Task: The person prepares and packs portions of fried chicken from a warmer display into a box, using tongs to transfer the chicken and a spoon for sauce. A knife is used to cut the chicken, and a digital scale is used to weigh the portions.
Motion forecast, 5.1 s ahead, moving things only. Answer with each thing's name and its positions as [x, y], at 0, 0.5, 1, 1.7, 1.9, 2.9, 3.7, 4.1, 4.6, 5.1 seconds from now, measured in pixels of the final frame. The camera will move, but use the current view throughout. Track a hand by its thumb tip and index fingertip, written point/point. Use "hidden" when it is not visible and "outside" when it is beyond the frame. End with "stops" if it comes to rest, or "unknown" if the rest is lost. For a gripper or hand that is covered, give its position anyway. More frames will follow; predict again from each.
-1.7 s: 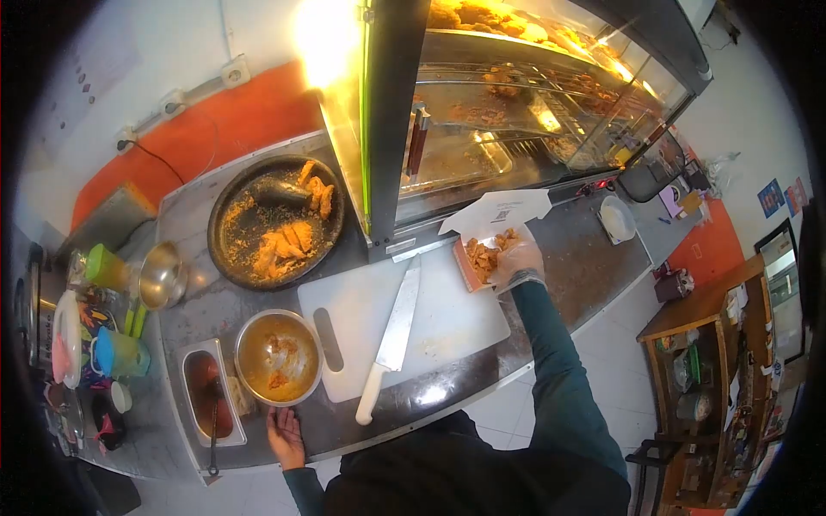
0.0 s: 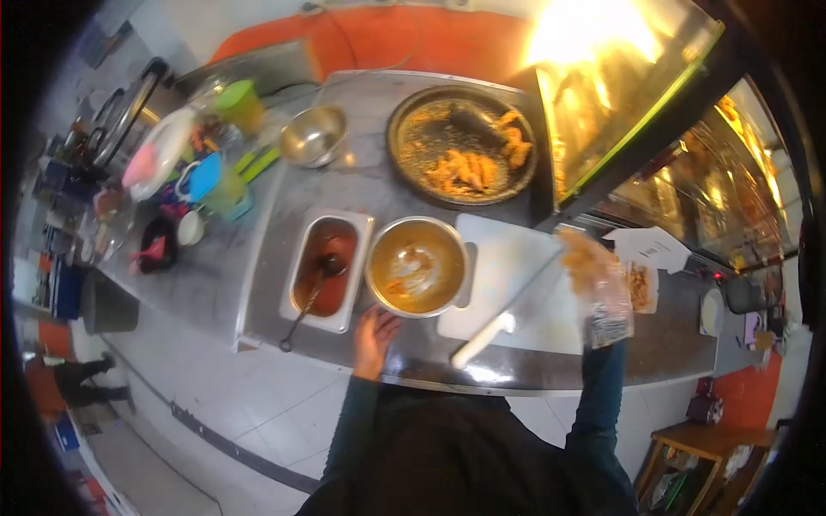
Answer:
handful of sauced chicken pieces: [400, 284] [392, 271] [392, 271] [646, 280] [639, 278] hidden hidden hidden hidden hidden
clear plastic glove: [595, 277] [422, 278] [414, 277] [661, 293] [652, 292] [427, 242] [442, 264] [418, 274] [665, 289] [662, 290]
left hand: [370, 312]/[377, 305] [394, 298]/[382, 279] [353, 285]/[386, 274] [357, 324]/[368, 309] [361, 332]/[370, 316] [379, 283]/[375, 274] [386, 285]/[385, 274] [363, 292]/[387, 277] [338, 316]/[356, 297] [345, 340]/[357, 320]
right hand: [582, 255]/[573, 236] [389, 271]/[385, 265] [398, 259]/[388, 256] [653, 273]/[649, 272] [650, 274]/[647, 273] [415, 258]/[418, 248] [418, 272]/[418, 260] [395, 283]/[387, 282] [657, 269]/[658, 256] [651, 279]/[650, 275]

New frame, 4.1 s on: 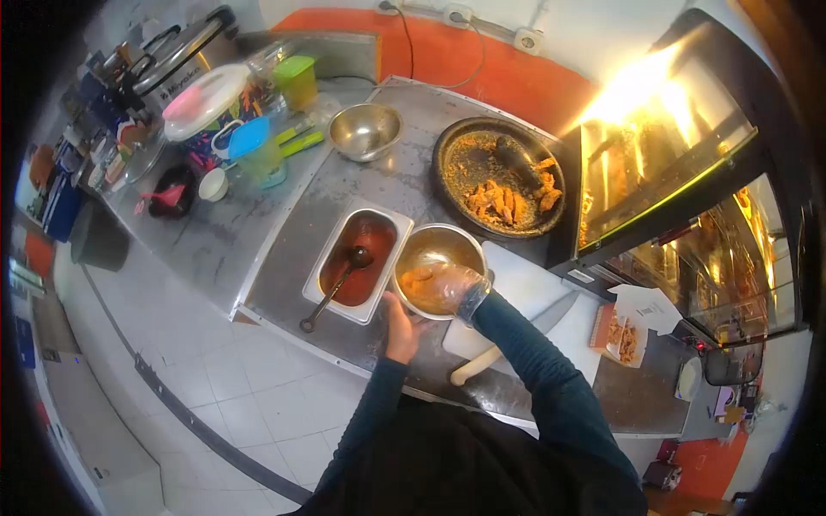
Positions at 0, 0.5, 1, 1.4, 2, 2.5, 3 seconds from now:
sauce-coated steel mixing bowl: [440, 271] [440, 271] [440, 271] [440, 271] [440, 271] [440, 271] [480, 175]
clear plastic glove: [443, 286] [655, 345] [650, 348] [638, 349] [513, 372] [357, 409] [314, 328]
left hand: [388, 291]/[409, 283] [355, 309]/[372, 295] [357, 334]/[370, 318] [551, 358]/[559, 362] [512, 357]/[520, 349] [321, 377]/[330, 354] [334, 298]/[307, 263]
right hand: [420, 289]/[411, 287] [652, 325]/[654, 314] [642, 336]/[641, 332] [649, 334]/[650, 319] [507, 353]/[490, 344] [475, 307]/[471, 297] [503, 202]/[481, 202]

